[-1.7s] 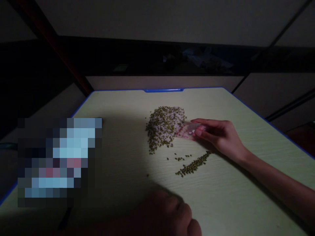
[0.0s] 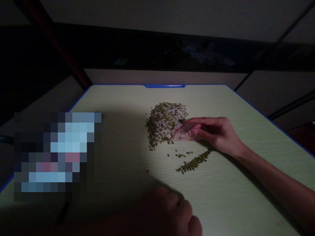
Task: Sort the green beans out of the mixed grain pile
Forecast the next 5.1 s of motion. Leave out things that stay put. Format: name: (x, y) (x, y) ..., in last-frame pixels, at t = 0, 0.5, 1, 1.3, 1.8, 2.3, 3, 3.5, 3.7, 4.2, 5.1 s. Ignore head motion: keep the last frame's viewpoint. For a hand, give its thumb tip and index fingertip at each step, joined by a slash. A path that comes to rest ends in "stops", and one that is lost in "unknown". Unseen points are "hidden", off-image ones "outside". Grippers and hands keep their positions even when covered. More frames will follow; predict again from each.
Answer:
clear pink plastic protractor: (186, 133) (184, 135) (183, 135) (183, 138) (182, 137) (182, 133) (177, 137) (175, 139) (175, 137) (180, 131) (176, 134)
left hand: (185, 222)/(182, 235) (181, 219)/(173, 224) (184, 219)/(181, 234) (184, 217)/(180, 235) (184, 221)/(181, 234) (183, 223)/(174, 227) (189, 215)/(180, 218) (189, 230)/outside (187, 225)/(180, 234) (188, 219)/(184, 232) (192, 222)/(184, 231)
right hand: (190, 131)/(184, 124) (189, 132)/(182, 125) (189, 133)/(180, 126) (189, 136)/(181, 128) (189, 136)/(180, 129) (186, 132)/(179, 125) (184, 136)/(176, 128) (180, 139)/(172, 133) (180, 137)/(173, 132) (187, 131)/(180, 125) (182, 133)/(174, 127)

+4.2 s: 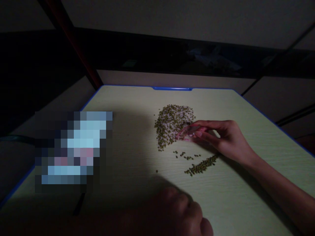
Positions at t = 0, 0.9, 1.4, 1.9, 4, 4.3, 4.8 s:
clear pink plastic protractor: (189, 133) (185, 136) (189, 136) (187, 141) (190, 136) (189, 135) (187, 131)
left hand: (195, 220)/(193, 232) (200, 224)/(192, 232) (201, 224)/(190, 223) (204, 223)/(193, 229) (200, 229)/outside (202, 231)/outside (193, 226)/outside
right hand: (196, 134)/(189, 127) (191, 136)/(183, 129) (196, 136)/(188, 130) (194, 141)/(185, 134) (197, 136)/(189, 129) (195, 135)/(188, 129) (193, 132)/(188, 126)

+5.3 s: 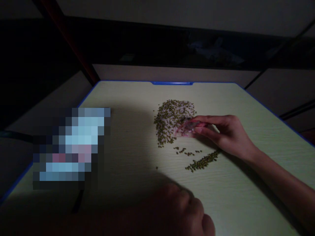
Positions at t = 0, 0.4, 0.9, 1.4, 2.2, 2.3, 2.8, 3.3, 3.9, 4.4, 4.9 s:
clear pink plastic protractor: (188, 128) (189, 131) (188, 134) (188, 129) (187, 134) (187, 136) (185, 136) (185, 133) (183, 132) (182, 136) (180, 141)
left hand: (195, 219)/(191, 231) (193, 220)/(183, 230) (193, 223)/(189, 231) (196, 226)/(190, 230) (194, 219)/(190, 233) (199, 217)/(189, 231) (202, 220)/(193, 223) (198, 221)/(191, 231) outside (200, 226)/(188, 227) (203, 219)/(192, 230)
right hand: (195, 129)/(187, 121) (195, 132)/(188, 126) (196, 134)/(187, 129) (194, 130)/(187, 122) (194, 135)/(185, 128) (194, 136)/(185, 130) (192, 136)/(183, 129) (192, 132)/(184, 125) (189, 132)/(182, 126) (188, 135)/(180, 128) (188, 140)/(177, 134)

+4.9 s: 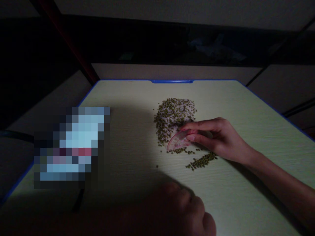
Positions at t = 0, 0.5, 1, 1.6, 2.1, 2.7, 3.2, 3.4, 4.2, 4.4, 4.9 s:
clear pink plastic protractor: (181, 140) (182, 134) (180, 133) (179, 139) (180, 134) (178, 135) (181, 137) (179, 137) (172, 137) (174, 135) (179, 138)
left hand: (203, 217)/(192, 227) (202, 223)/(189, 226) (203, 223)/(190, 225) (203, 212)/(191, 220) (200, 218)/(189, 220) (202, 221)/(192, 222) (195, 231)/(190, 232) (198, 220)/(192, 230) (202, 217)/(193, 233) (202, 218)/(194, 231) (197, 223)/(193, 230)
right hand: (188, 139)/(177, 133) (190, 134)/(182, 127) (187, 132)/(179, 126) (186, 139)/(176, 132) (188, 134)/(180, 128) (185, 135)/(176, 127) (189, 137)/(181, 130) (187, 137)/(179, 129) (180, 137)/(167, 131) (183, 135)/(172, 129) (187, 137)/(177, 131)

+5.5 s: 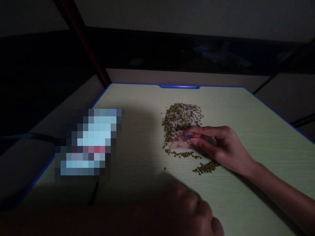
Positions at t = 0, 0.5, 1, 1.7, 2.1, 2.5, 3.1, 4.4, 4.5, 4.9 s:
clear pink plastic protractor: (183, 141) (179, 139) (180, 136) (179, 138) (182, 142) (178, 142) (177, 136) (174, 138) (173, 139) (171, 150)
left hand: (203, 231)/(200, 234) outside/(203, 231) (207, 233)/(198, 229) (211, 235)/(203, 233) (207, 225)/(202, 232) (209, 235)/(202, 235) (211, 233)/(202, 231) (209, 231)/(202, 232) (208, 229)/(202, 230) (208, 225)/(200, 231)
right hand: (193, 141)/(183, 133) (186, 140)/(178, 133) (188, 136)/(181, 128) (187, 139)/(178, 133) (189, 142)/(179, 137) (185, 141)/(175, 135) (186, 138)/(178, 130) (182, 139)/(172, 134) (181, 139)/(171, 135) (179, 148)/(168, 142)

